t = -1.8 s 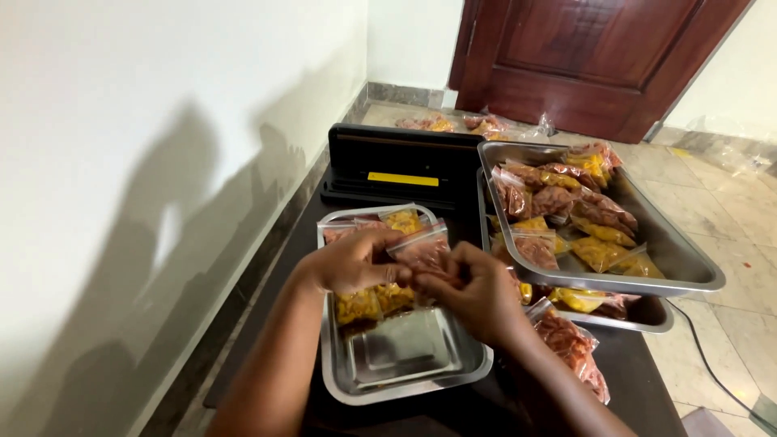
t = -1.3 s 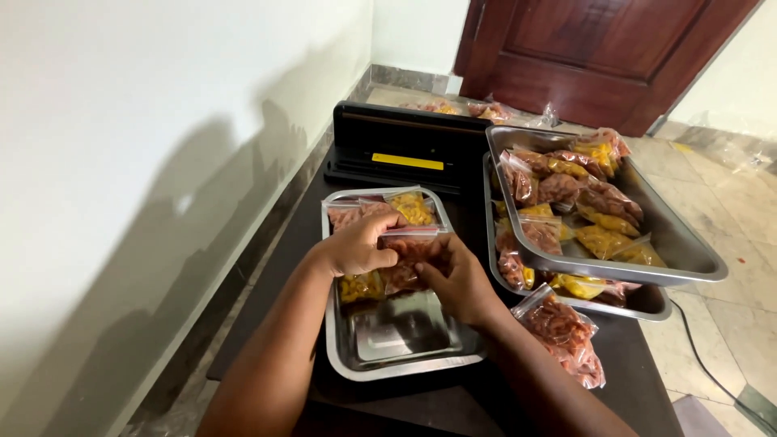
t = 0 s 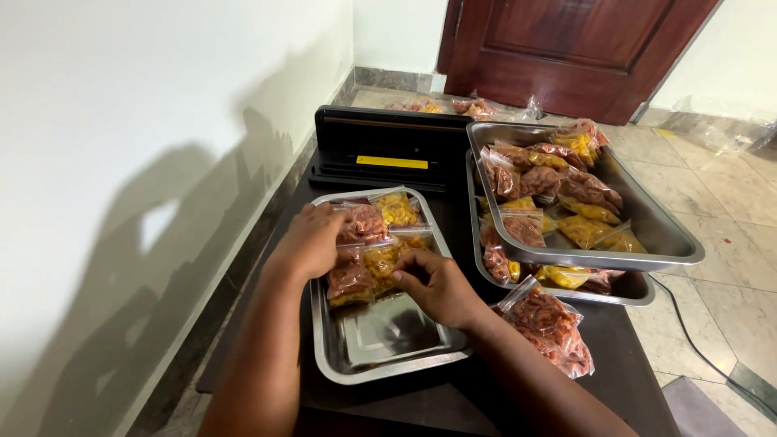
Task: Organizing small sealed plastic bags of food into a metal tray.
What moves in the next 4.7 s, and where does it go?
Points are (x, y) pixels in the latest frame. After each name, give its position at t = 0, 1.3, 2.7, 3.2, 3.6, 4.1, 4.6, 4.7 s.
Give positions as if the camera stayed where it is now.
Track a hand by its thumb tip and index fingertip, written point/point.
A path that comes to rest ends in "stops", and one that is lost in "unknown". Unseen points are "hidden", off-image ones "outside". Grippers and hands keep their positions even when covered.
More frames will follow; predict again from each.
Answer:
small zip bag of red food: (537, 311) (537, 311) (527, 310) (501, 247) (393, 252) (387, 255) (385, 265) (384, 265)
left hand: (330, 248)/(339, 233) (352, 233)/(347, 239) (351, 199)/(351, 176) (363, 220)/(380, 217) (388, 237)/(386, 215) (392, 243)/(393, 236) (399, 269)/(395, 255) (396, 267)/(393, 253)
right hand: (394, 275)/(394, 275) (380, 336)/(387, 318) (537, 325)/(553, 295) (518, 258)/(508, 246) (395, 269)/(390, 237) (394, 276)/(396, 269) (399, 274)/(398, 256) (401, 276)/(401, 246)

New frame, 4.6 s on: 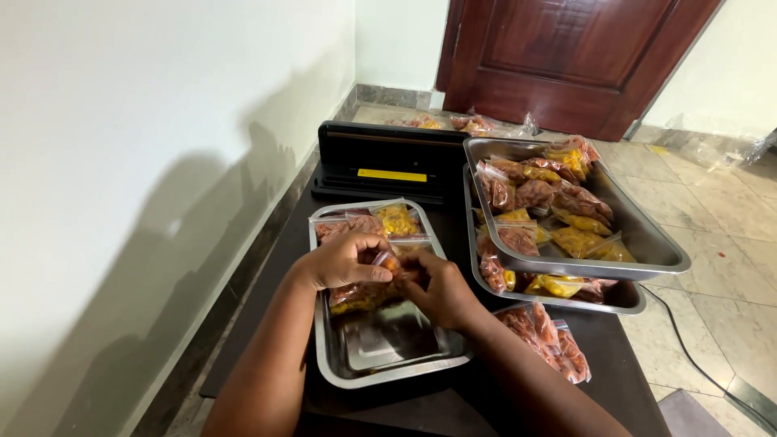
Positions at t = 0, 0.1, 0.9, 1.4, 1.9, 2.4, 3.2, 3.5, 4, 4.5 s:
left hand: (397, 275)/(394, 262) (394, 274)/(391, 260) (389, 268)/(395, 219) (396, 265)/(410, 230) (384, 245)/(377, 208) (373, 248)/(367, 245) (372, 255)/(368, 246) (367, 257)/(368, 242) (376, 252)/(368, 242) (375, 253)/(368, 241)
right hand: (397, 281)/(396, 264) (399, 283)/(399, 254) (397, 279)/(405, 241) (405, 274)/(412, 242) (398, 281)/(391, 255) (399, 292)/(405, 266) (386, 306)/(386, 293) (386, 306)/(389, 296) (388, 311)/(388, 300) (390, 312)/(390, 300)

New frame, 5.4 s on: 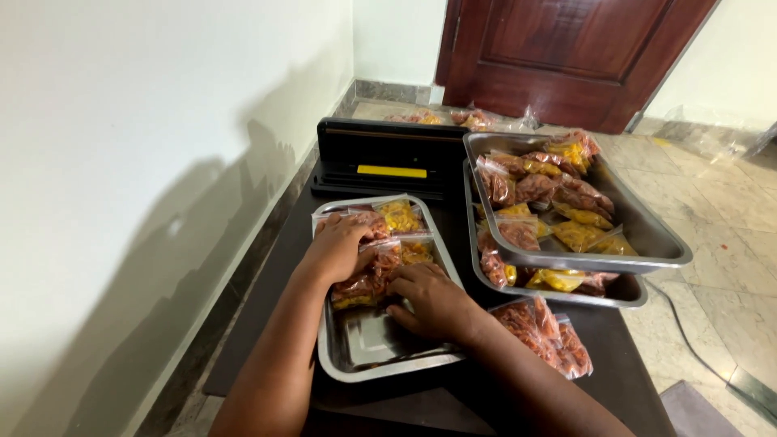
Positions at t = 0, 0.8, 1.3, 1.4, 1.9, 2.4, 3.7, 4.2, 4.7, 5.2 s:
small zip bag of red food: hidden hidden hidden hidden hidden hidden hidden hidden (538, 271) (374, 241)
small zip bag of red food: hidden hidden hidden hidden hidden hidden hidden hidden (525, 286) (366, 258)
small zip bag of red food: hidden hidden hidden hidden hidden hidden (493, 364) (503, 340) (495, 367) (495, 367)
small zip bag of red food: hidden hidden hidden hidden hidden hidden (506, 337) (526, 321) stops
bunch of zip bags of red food: (554, 341) (554, 341) (528, 335) (534, 338) (515, 332) (514, 330) (547, 342) (577, 336) stops
left hand: (379, 249)/(371, 240) (379, 249)/(371, 239) (375, 241)/(377, 223) (372, 240)/(373, 235) (368, 240)/(370, 234) (372, 237)/(369, 239) (367, 234)/(368, 230) (370, 233)/(373, 230) (382, 235)/(387, 235) (390, 241)/(403, 245)
right hand: (390, 309)/(391, 297) (387, 300)/(389, 292) (530, 338)/(538, 316) (540, 345)/(558, 315) (535, 365)/(547, 339) (517, 367)/(517, 319) (494, 393)/(500, 376) (511, 369)/(518, 357) (545, 295)/(557, 289) (389, 269)/(386, 249)

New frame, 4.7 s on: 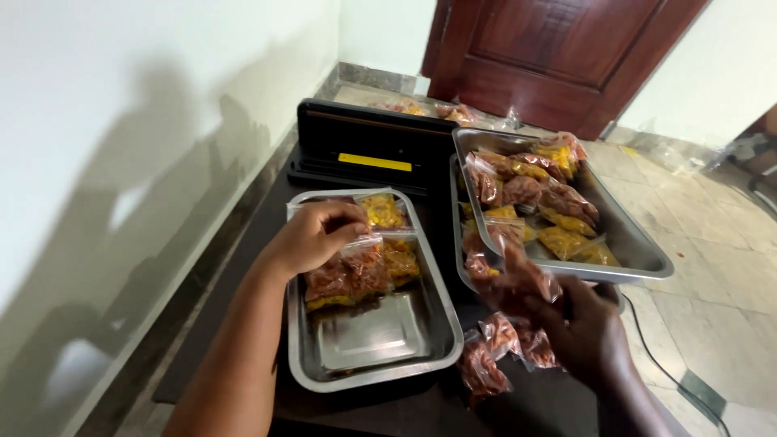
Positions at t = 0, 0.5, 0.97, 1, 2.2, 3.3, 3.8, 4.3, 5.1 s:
small zip bag of red food: (524, 277) (361, 237) (374, 241) (375, 243) (424, 226) (395, 246) (403, 246) stops
small zip bag of red food: (510, 291) (346, 254) (356, 259) (356, 260) (343, 261) (337, 249) (358, 234) (370, 262) (376, 253)
left hand: (366, 230)/(371, 231) (376, 238)/(389, 243) (384, 235)/(381, 248) (387, 234)/(383, 252) (368, 229)/(370, 208) (342, 226)/(344, 228) (354, 228)/(344, 222) (372, 268)/(372, 253) (375, 259)/(382, 238)
right hand: (531, 302)/(542, 297) (370, 267)/(369, 246) (375, 244)/(387, 219) (372, 248)/(383, 223) (412, 234)/(419, 193) (374, 268)/(385, 265) (382, 265)/(385, 237) (375, 269)/(388, 241) (394, 264)/(400, 222)

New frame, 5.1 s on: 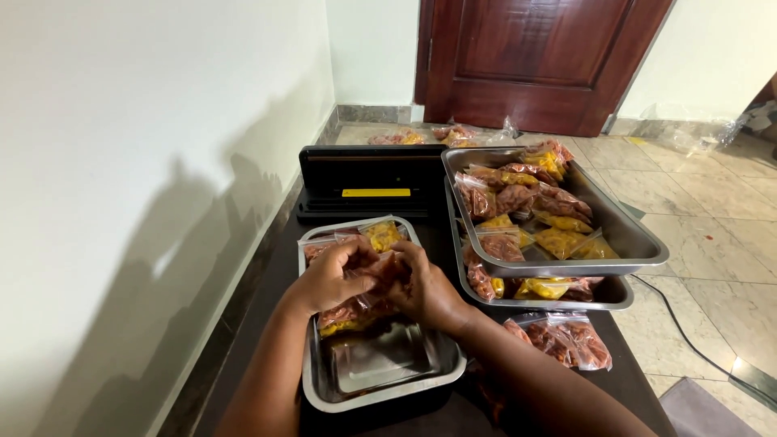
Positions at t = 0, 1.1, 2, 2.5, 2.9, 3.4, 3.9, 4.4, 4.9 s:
small zip bag of red food: (379, 278) (383, 280) (370, 298) (356, 370) (345, 371) (347, 367) (351, 366) (341, 374) (350, 368)
left hand: (377, 283)/(380, 263) (382, 290)/(384, 276) (354, 235)/(344, 217) (310, 214)/(323, 222) (313, 215)/(324, 223) (314, 218)/(324, 225) (323, 223)/(336, 234) (335, 230)/(337, 244) (334, 228)/(336, 241)
right hand: (397, 286)/(396, 246) (384, 284)/(394, 274) (378, 305)/(377, 295) (364, 376)/(359, 380) (352, 373)/(329, 364) (476, 356)/(467, 342) outside/(394, 399) outside/(333, 394) (351, 433)/(336, 395)

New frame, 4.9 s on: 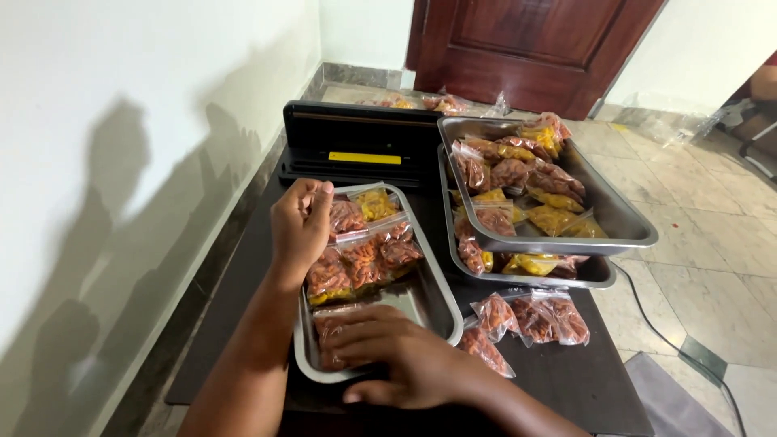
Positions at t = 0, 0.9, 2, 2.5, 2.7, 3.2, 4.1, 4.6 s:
small zip bag of red food: (483, 351) (508, 356) (375, 247) (387, 251) (388, 251) (388, 249) (386, 333) (388, 335)
left hand: (327, 189)/(328, 203) (367, 227)/(362, 250) (360, 244)/(382, 239) (383, 260)/(382, 248) (377, 254)/(389, 243) (381, 240)/(377, 250) (363, 221)/(366, 241) (365, 222)/(360, 244)
right hand: (344, 403)/(326, 363) (504, 351)/(505, 353) (392, 250)/(398, 207) (391, 263)/(399, 216) (382, 269)/(398, 220) (388, 263)/(393, 221) (386, 327)/(367, 309) (373, 321)/(389, 320)

